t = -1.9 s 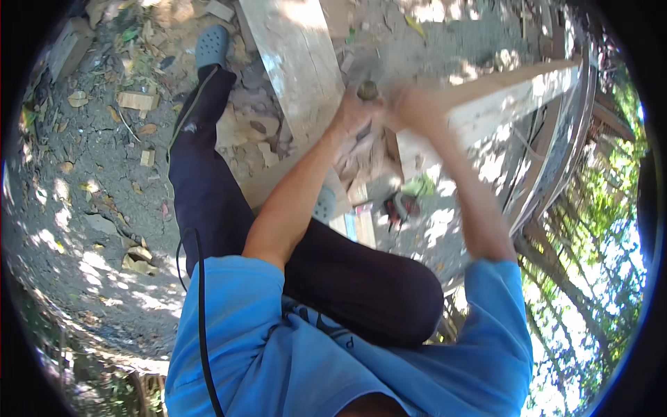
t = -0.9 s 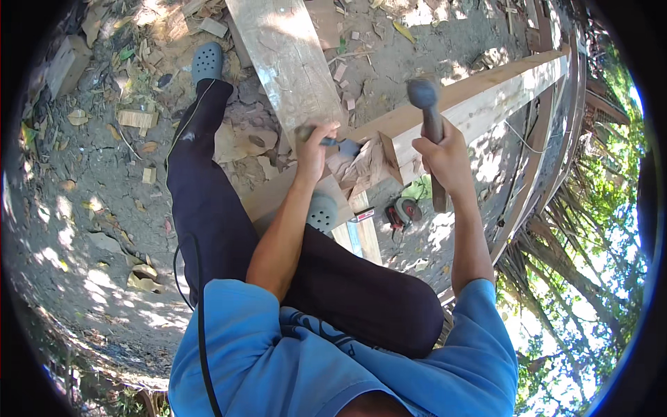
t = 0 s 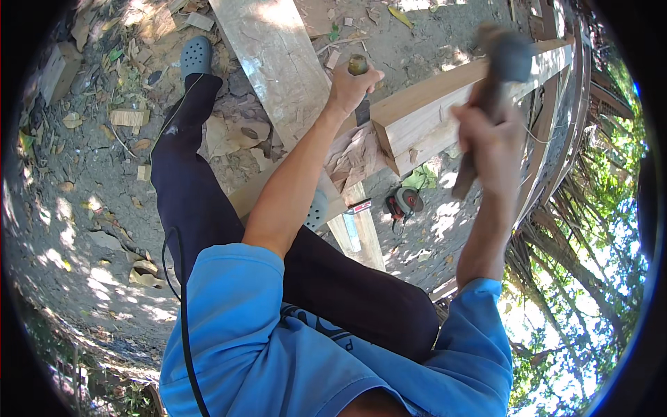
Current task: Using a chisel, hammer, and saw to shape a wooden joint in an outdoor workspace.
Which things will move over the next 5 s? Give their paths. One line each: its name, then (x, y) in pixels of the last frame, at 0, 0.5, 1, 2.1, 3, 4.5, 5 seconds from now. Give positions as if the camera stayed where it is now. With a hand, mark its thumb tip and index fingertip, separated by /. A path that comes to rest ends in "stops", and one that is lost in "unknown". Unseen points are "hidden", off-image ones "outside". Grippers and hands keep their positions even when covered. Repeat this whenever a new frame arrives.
wood chisel with yellow-green handle: (361, 88) (360, 92) (361, 82) (367, 94) (347, 98) (336, 173) (320, 126)
small sledgehammer with wooden handle: (490, 99) (375, 70) (448, 34) hidden (355, 216) (391, 168) (391, 170)
left hand: (382, 73)/(373, 80) (384, 84)/(375, 89) (384, 77)/(376, 85) (376, 85)/(370, 90) (382, 88)/(365, 91) (348, 188)/(357, 169) (337, 157)/(343, 142)
right hand: (457, 108)/(466, 105) (395, 98)/(397, 91) (428, 30)/(437, 28) unknown

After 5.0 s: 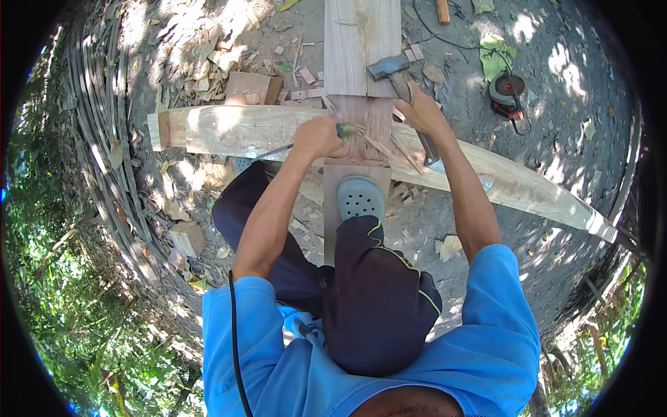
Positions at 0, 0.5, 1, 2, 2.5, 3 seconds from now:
wood chisel with yellow-green handle: (307, 141) (352, 140) (361, 144) (312, 162) (311, 153) (317, 149)
small sledgehammer with wooden handle: (405, 97) (403, 98) (402, 97) (408, 103) (381, 54) (376, 50)
left hand: (344, 143)/(343, 126) (367, 151)/(357, 140) (386, 151)/(384, 137) (335, 157)/(327, 161) (337, 148)/(328, 153) (335, 141)/(330, 148)
right hand: (397, 102)/(409, 89) (395, 102)/(408, 87) (392, 102)/(405, 85) (399, 117)/(404, 108) (380, 67)/(391, 54) (393, 99)/(413, 82)

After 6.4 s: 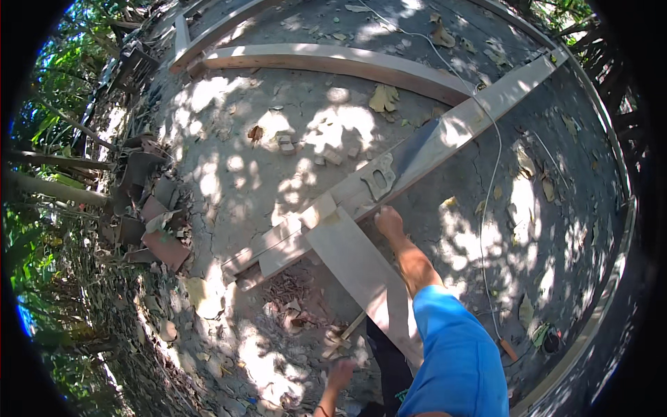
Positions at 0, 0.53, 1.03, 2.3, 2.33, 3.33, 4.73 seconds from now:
hand saw with wooden handle: (401, 158) (420, 167) outside outside hidden outside outside
left hand: (355, 365)/(349, 363) (342, 373)/(339, 371) (371, 363)/(366, 365) outside outside outside outside
right hand: (377, 215)/(382, 207) (410, 209)/(418, 202) outside outside outside outside outside

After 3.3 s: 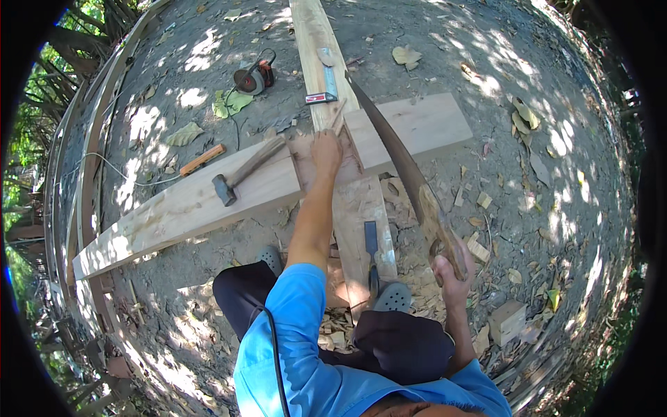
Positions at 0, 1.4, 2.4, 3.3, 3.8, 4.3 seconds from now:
hand saw with wooden handle: (409, 177) (372, 195) (370, 186) (369, 183) stops
left hand: (338, 139)/(330, 135) (388, 223)/(372, 192) (394, 213)/(370, 187) (386, 208)/(372, 192) stops
right hand: (438, 257)/(447, 231) (380, 254)/(390, 230) (381, 242)/(389, 217) (381, 245)/(392, 217) (376, 243)/(389, 214) (377, 241)/(387, 214)

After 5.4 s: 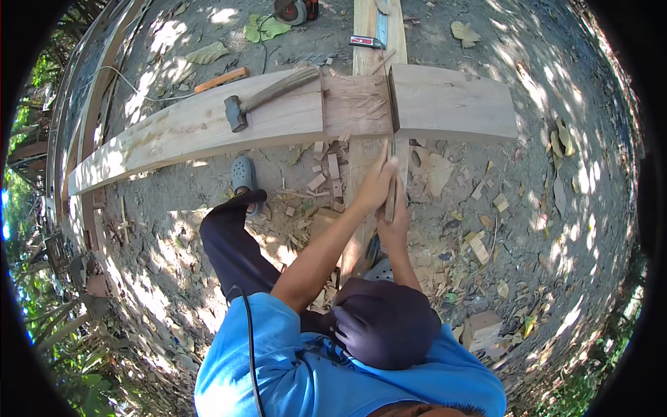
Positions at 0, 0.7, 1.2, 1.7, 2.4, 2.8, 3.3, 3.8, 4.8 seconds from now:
hand saw with wooden handle: (394, 133) (409, 195) (434, 136) (317, 124) (319, 109) (319, 112) (311, 106) (310, 106) (490, 205)
left hand: (396, 169)/(386, 149) (402, 250)/(401, 224) (369, 113)/(358, 112) (325, 159)/(322, 151) (337, 166)/(333, 172) (331, 176)/(325, 187) (333, 156)/(331, 176) (328, 160)/(324, 179) (467, 251)/(466, 222)
right hand: (381, 207)/(397, 183) (376, 295)/(385, 274) (413, 274)/(434, 251) (320, 206)/(341, 176) (314, 193)/(322, 174) (310, 204)/(319, 182) (311, 192)/(321, 171) (308, 196)/(318, 169) (439, 232)/(461, 218)

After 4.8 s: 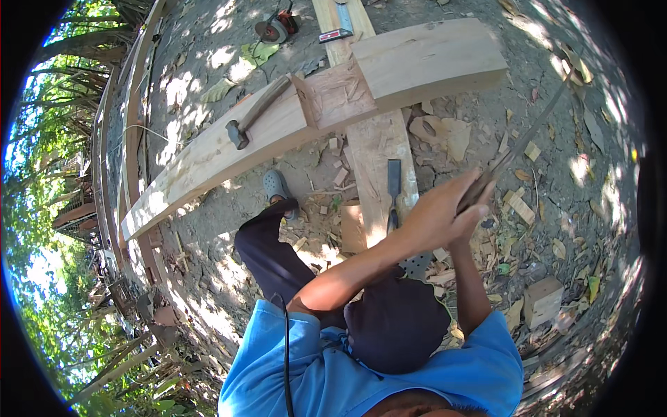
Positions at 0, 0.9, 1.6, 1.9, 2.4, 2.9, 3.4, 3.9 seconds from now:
wood chisel with yellow-green handle: (394, 198) (396, 196) (163, 103) (160, 105) (293, 42) (297, 59) (299, 66) (304, 67)
small sledgehammer with wooden handle: (256, 113) (256, 113) (279, 113) (295, 46) (404, 54) (404, 51) outside (327, 0)
hand saw with wooden handle: (511, 154) (474, 162) stops
left hand: (473, 204)/(468, 173) (381, 211)/(402, 184) (149, 110)/(177, 96) (147, 103)/(155, 92) (284, 16)/(291, 25) (291, 28)/(295, 40) (304, 38)/(301, 46) (310, 43)/(308, 50)
right hand: (453, 194)/(478, 175) (389, 213)/(402, 205) (271, 135)/(268, 125) (299, 56)/(301, 49) (394, 57)/(404, 58) (397, 59)/(403, 58) outside (309, 11)/(316, 11)

